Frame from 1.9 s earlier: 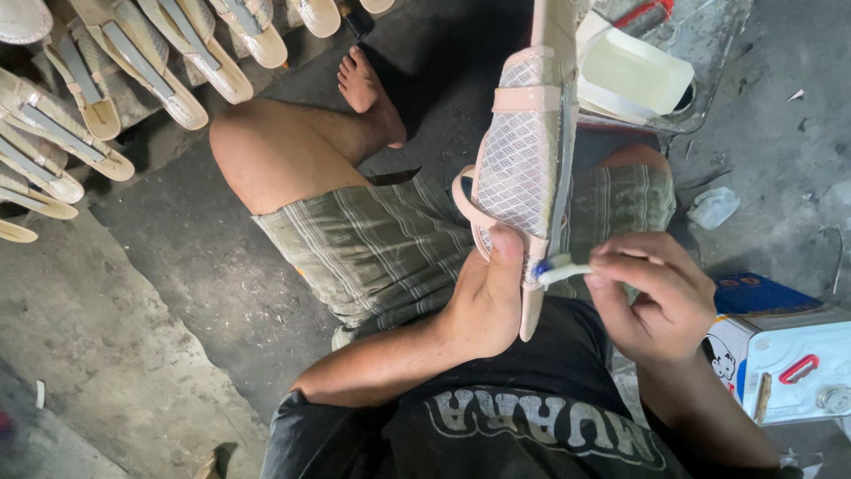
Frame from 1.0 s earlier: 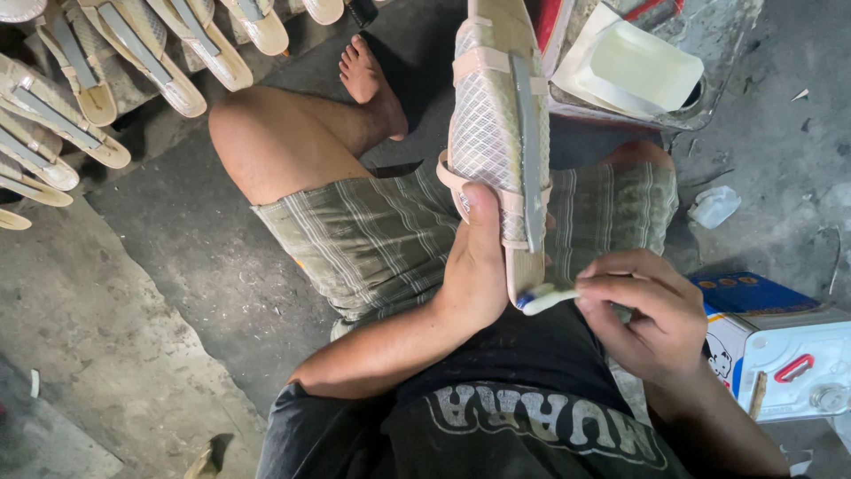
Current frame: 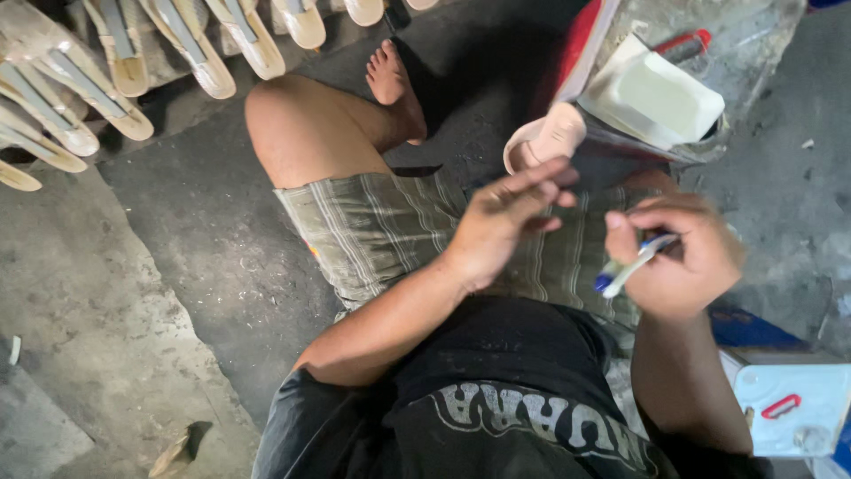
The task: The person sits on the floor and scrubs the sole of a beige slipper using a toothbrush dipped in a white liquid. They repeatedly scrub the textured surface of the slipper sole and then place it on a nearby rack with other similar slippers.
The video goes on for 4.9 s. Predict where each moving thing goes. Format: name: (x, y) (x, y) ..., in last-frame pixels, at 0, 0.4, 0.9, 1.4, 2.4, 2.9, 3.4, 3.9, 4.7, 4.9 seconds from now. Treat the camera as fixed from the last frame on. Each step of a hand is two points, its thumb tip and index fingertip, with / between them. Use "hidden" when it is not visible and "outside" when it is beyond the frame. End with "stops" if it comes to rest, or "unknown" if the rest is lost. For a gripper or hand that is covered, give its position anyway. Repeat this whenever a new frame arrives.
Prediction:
white and blue toothbrush: (636, 263) (799, 253) (701, 253) (691, 227) (682, 190) (731, 204) (675, 203) (745, 111) (722, 158) (626, 249)
beige mesh slipper with pink straps: (545, 144) (484, 121) (495, 151) (482, 133) (579, 264) (555, 234) (533, 228) (504, 216) (536, 199) (561, 212)
left hand: (538, 181)/(555, 160) (468, 75)/(455, 65) (495, 144)/(486, 137) (486, 117)/(479, 119) (508, 169)/(509, 166) (502, 200)/(528, 184) (468, 198)/(563, 174) (445, 171)/(520, 144) (537, 251)/(504, 185) (563, 270)/(564, 242)
right hand: (620, 217)/(657, 219) (736, 222)/(760, 222) (675, 238)/(683, 243) (661, 215)/(669, 229) (594, 257)/(623, 241) (630, 251)/(665, 241) (604, 250)/(625, 234) (715, 124)/(763, 100) (723, 186)/(724, 156) (644, 266)/(640, 242)

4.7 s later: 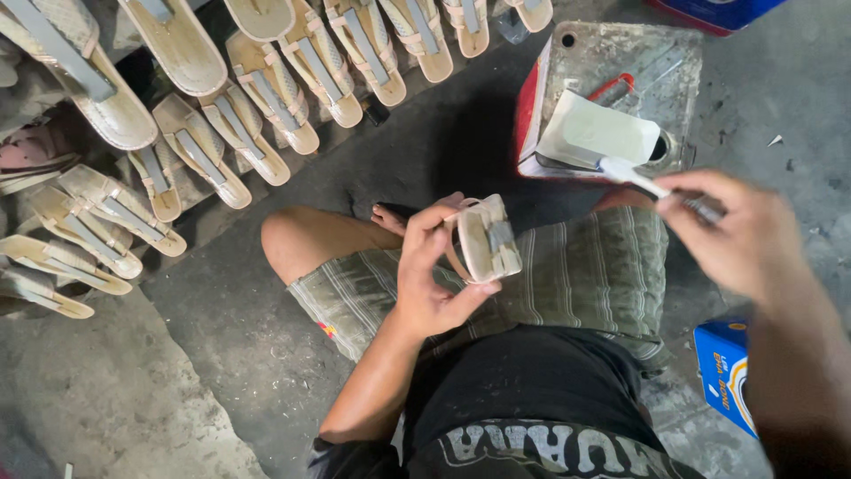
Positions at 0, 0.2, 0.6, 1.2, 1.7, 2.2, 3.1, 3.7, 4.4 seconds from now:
white and blue toothbrush: (652, 188) (574, 272) (559, 278) (574, 261) (586, 253) (625, 287) (645, 188) (561, 262) (553, 294)
beige mesh slipper with pink straps: (487, 239) (511, 248) (520, 259) (531, 291) (516, 318) (524, 323) (486, 278) (510, 282) (507, 282)
left hand: (498, 283)/(447, 230) (522, 297)/(500, 268) (530, 307)/(513, 278) (530, 332)/(516, 252) (514, 333)/(504, 237) (505, 302)/(508, 220) (457, 250)/(478, 220) (499, 273)/(506, 231) (481, 266)/(493, 229)
right hand: (659, 211)/(654, 186) (592, 285)/(583, 265) (568, 286)/(568, 269) (587, 261)/(593, 248) (601, 246)/(608, 235) (640, 259)/(641, 244) (657, 196)/(656, 181) (574, 262)/(576, 249) (568, 281)/(565, 273)

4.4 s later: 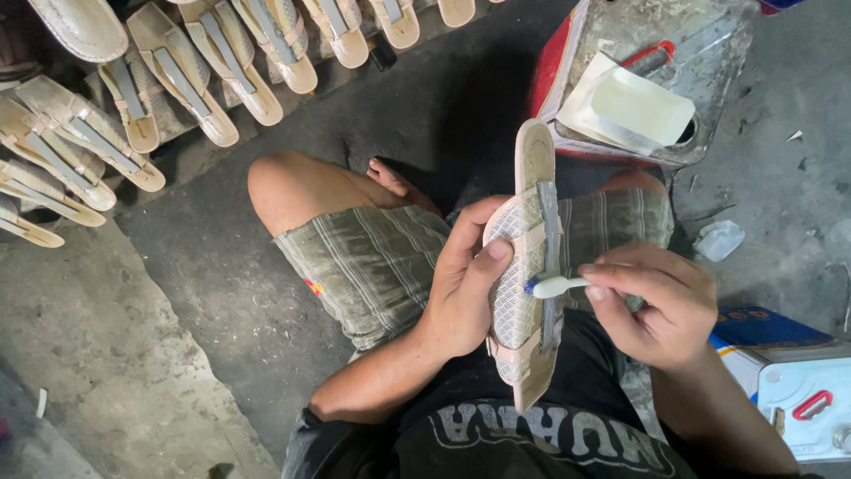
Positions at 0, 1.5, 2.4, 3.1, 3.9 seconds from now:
white and blue toothbrush: (574, 282) (599, 253) (568, 289) (580, 285) (629, 181)
beige mesh slipper with pink straps: (529, 266) (520, 237) (533, 228) (531, 226) (514, 209)
left hand: (503, 245)/(518, 208) (499, 210)/(520, 185) (516, 209)/(528, 179) (512, 205)/(526, 181) (462, 235)/(459, 149)
right hand: (591, 271)/(592, 262) (610, 259)/(605, 239) (580, 285)/(588, 277) (592, 286)/(595, 278) (599, 242)/(576, 192)

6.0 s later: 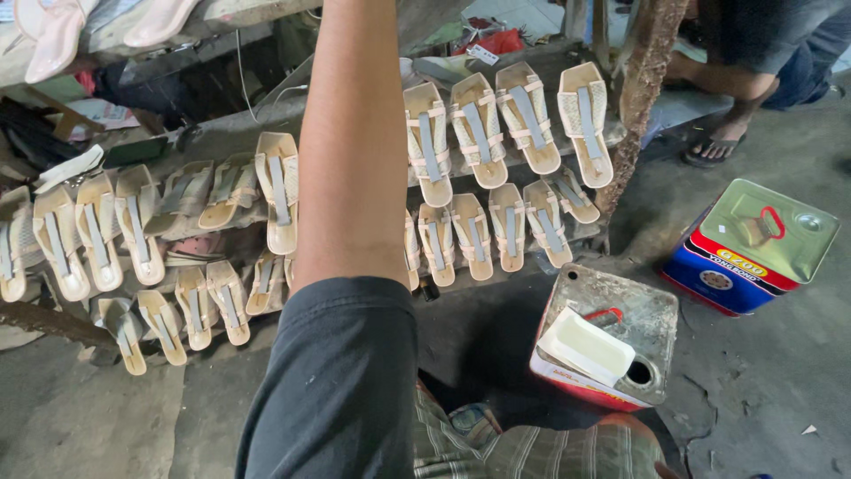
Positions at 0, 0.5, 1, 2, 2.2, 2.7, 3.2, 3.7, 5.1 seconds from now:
white and blue toothbrush: hidden hidden (651, 401) (620, 337) (637, 320) (648, 369) (547, 391) (544, 411) (559, 396)
beige slipper with plain mesh band: hidden hidden hidden (481, 365) (491, 349) (481, 333) (511, 345) (512, 347) (524, 382)

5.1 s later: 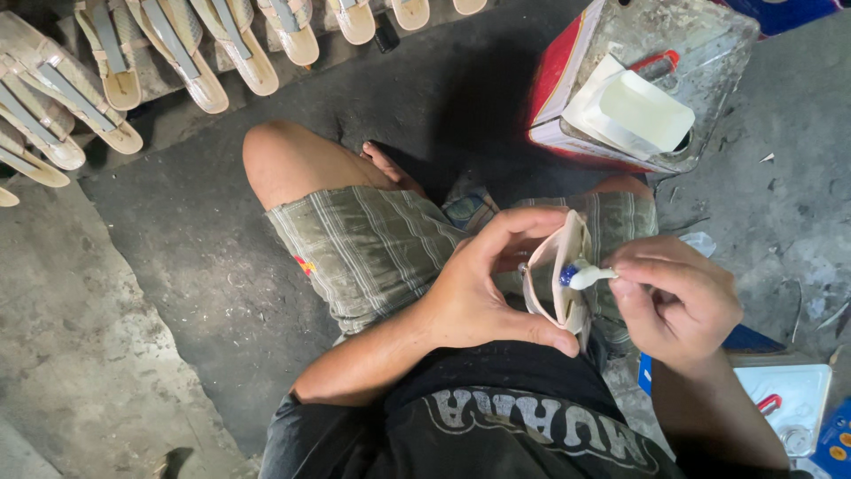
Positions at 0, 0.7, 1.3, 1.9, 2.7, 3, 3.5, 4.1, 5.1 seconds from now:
white and blue toothbrush: (598, 274) (669, 306) (669, 119) (584, 263) (600, 238) (600, 246) (595, 267) (605, 309) (679, 272)
beige slipper with plain mesh band: (564, 277) (561, 309) (508, 279) (547, 282) (558, 309) (559, 312) (559, 299) (542, 256) (550, 199)
left hand: (561, 349)/(553, 223) (525, 282)/(550, 205) (496, 284)/(489, 191) (537, 300)/(526, 189) (547, 333)/(542, 215) (547, 336)/(547, 219) (551, 320)/(539, 202) (548, 278)/(507, 174) (528, 236)/(500, 152)
right hand: (616, 270)/(624, 262) (687, 272)/(684, 258) (673, 124)/(681, 123) (599, 266)/(602, 254) (617, 248)/(623, 235) (619, 252)/(624, 239) (614, 264)/(619, 254) (621, 300)/(627, 289) (616, 242)/(641, 240)

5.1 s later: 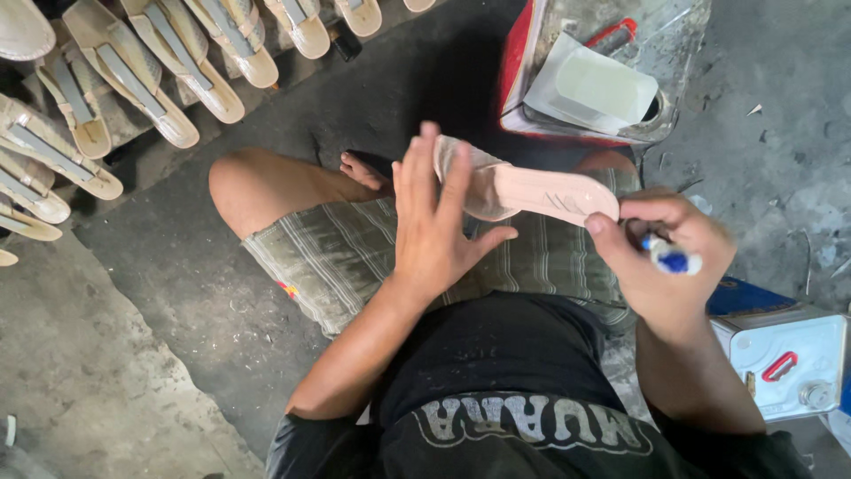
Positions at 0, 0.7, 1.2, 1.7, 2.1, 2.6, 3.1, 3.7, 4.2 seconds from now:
white and blue toothbrush: (661, 250) (640, 89) (581, 218) (540, 240) (542, 266) (541, 288) (568, 229) (580, 229) (582, 250)
beige slipper with plain mesh band: (521, 189) (455, 190) (468, 212) (486, 225) (476, 200) (480, 197) (532, 234) (530, 254) (527, 253)
left hand: (505, 228)/(460, 148) (487, 228)/(428, 166) (493, 226)/(457, 232) (501, 244)/(484, 263) (491, 230)/(482, 231) (496, 217)/(477, 200) (541, 305)/(528, 207) (532, 331)/(520, 190) (528, 320)/(510, 185)
right hand: (594, 225)/(619, 220) (642, 93)/(637, 81) (593, 230)/(586, 206) (550, 249)/(549, 233) (549, 275)/(549, 264) (553, 291)/(556, 276) (575, 239)/(584, 223) (587, 238)/(594, 224) (590, 252)/(596, 241)

